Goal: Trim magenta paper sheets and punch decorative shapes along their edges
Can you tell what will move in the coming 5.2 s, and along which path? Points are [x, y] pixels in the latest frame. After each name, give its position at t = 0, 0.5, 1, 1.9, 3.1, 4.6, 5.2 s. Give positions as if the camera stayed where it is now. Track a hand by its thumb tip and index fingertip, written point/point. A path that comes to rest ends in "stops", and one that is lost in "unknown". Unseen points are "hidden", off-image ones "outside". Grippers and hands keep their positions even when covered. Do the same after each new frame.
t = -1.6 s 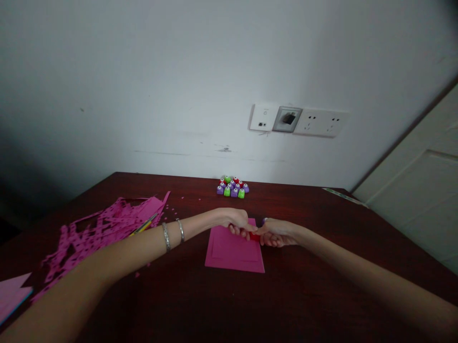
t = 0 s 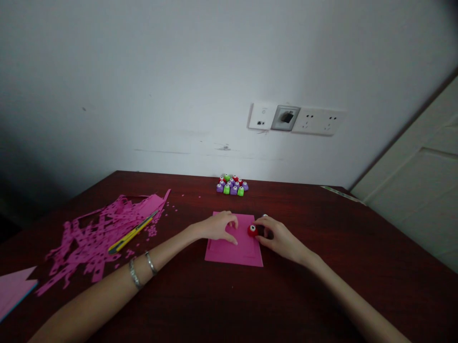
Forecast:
red craft punch: [252, 231] [253, 231] [253, 230] [254, 227] [256, 225] [267, 233] [269, 234]
left hand: [239, 244]/[236, 230] [238, 244]/[237, 230] [238, 244]/[236, 230] [233, 218]/[232, 218] [232, 217]/[232, 220] [235, 222]/[233, 222] [222, 203]/[221, 200]
right hand: [258, 237]/[251, 227] [260, 233]/[258, 231] [256, 237]/[255, 232] [258, 232]/[255, 227] [259, 231]/[257, 226] [275, 239]/[271, 230] [285, 219]/[289, 227]

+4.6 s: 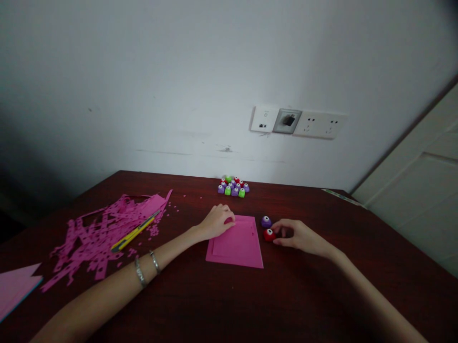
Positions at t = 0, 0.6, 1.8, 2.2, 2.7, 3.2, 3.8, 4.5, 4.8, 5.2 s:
purple craft punch: [221, 190] [221, 190] [221, 189] [223, 185] [229, 210] [237, 218] [248, 231] [257, 226] [260, 232] [259, 232]
left hand: [236, 223]/[234, 223] [223, 205]/[223, 201] [221, 192]/[220, 190] [223, 189]/[222, 187] [228, 213]/[228, 206] [237, 222]/[235, 216] [246, 239]/[248, 228] [232, 219]/[230, 215] [225, 227]/[220, 217] [221, 233]/[219, 222]
right hand: [276, 241]/[272, 232] [286, 221]/[290, 230] [286, 221]/[291, 230] [286, 221]/[291, 230] [285, 223]/[289, 231] [279, 220]/[277, 221] [255, 239]/[250, 228] [259, 233]/[260, 230] [261, 238]/[264, 238] [261, 239]/[264, 236]

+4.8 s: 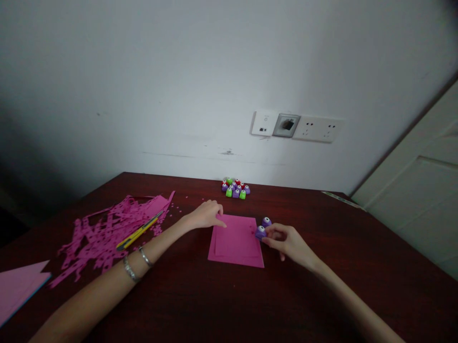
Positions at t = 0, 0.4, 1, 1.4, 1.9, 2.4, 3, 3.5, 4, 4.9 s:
purple craft punch: [260, 232] [260, 232] [262, 230] [263, 229] [262, 229] [260, 231] [257, 235] [254, 239] stops
left hand: [227, 228]/[222, 217] [223, 233]/[221, 222] [223, 221]/[221, 223] [222, 218]/[220, 219] [222, 219]/[221, 220] [221, 219]/[221, 220] [222, 220]/[222, 221] [224, 222]/[221, 224] [235, 234]/[230, 219] [244, 244]/[241, 224]
right hand: [262, 238]/[265, 238] [262, 239]/[264, 237] [264, 236]/[265, 236] [264, 235]/[266, 235] [262, 235]/[266, 236] [261, 238]/[264, 237] [259, 241]/[259, 238] [257, 244]/[255, 240] [259, 246]/[256, 239] [259, 241]/[260, 239]

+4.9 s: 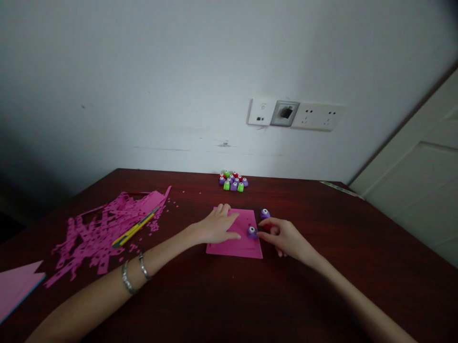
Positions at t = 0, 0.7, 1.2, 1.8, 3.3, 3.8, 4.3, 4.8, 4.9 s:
purple craft punch: [252, 232] [252, 232] [253, 234] [253, 234] [251, 232] [252, 232] [258, 234] [281, 217] [280, 218]
left hand: [242, 237]/[239, 216] [257, 221]/[245, 238] [261, 231]/[247, 244] [263, 228]/[247, 244] [242, 236]/[235, 221] stops
right hand: [258, 233]/[258, 231] [250, 226]/[263, 242] [252, 232]/[259, 240] [252, 233]/[259, 240] [259, 236]/[255, 232] [257, 238]/[250, 225] [261, 237]/[257, 229] [283, 220]/[284, 212] [282, 222]/[283, 213]

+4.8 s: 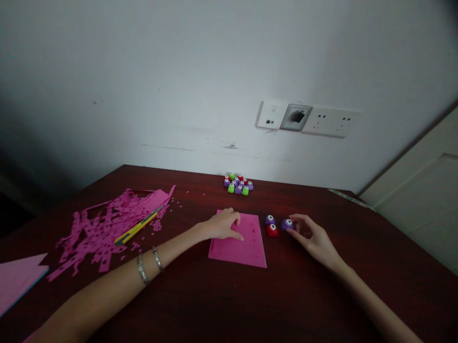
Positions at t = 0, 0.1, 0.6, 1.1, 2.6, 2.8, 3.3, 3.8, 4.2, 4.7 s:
green craft punch: [231, 189] [231, 189] [231, 189] [231, 189] [232, 188] [234, 186] [245, 208] [249, 221] [253, 223] [253, 222]
left hand: [245, 242]/[237, 227] [245, 242]/[237, 227] [245, 242]/[237, 227] [245, 242]/[238, 228] [233, 193]/[230, 191] [235, 192]/[234, 188] [245, 217]/[244, 206] [249, 229]/[248, 217] [252, 231]/[252, 221] [249, 230]/[252, 220]
right hand: [289, 229]/[290, 219] [288, 230]/[289, 220] [287, 234]/[285, 223] [297, 226]/[294, 220] [298, 228]/[294, 226] [298, 228]/[294, 226] [297, 229]/[293, 228] [295, 225]/[293, 227] [259, 230]/[258, 224] [252, 226]/[251, 228]

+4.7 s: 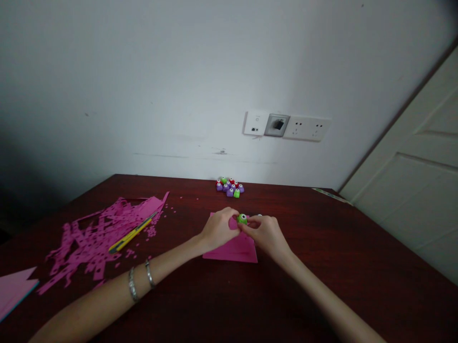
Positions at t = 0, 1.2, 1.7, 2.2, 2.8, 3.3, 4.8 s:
small magenta paper sheet: [232, 241] [232, 241] [228, 234] [228, 231] [230, 227] [231, 228] [232, 232]
green craft punch: [243, 220] [259, 228] [259, 237] [258, 235] [257, 233] [256, 234] [252, 243]
left hand: [239, 228]/[242, 219] [218, 233]/[216, 220] [218, 233]/[219, 218] [220, 216]/[220, 217] [222, 214]/[222, 217] [223, 214]/[223, 218] [224, 219]/[223, 221]
right hand: [241, 223]/[241, 226] [262, 234]/[260, 232] [262, 241]/[260, 242] [260, 240]/[259, 242] [257, 239]/[256, 238] [257, 239]/[257, 240] [255, 248]/[252, 247]

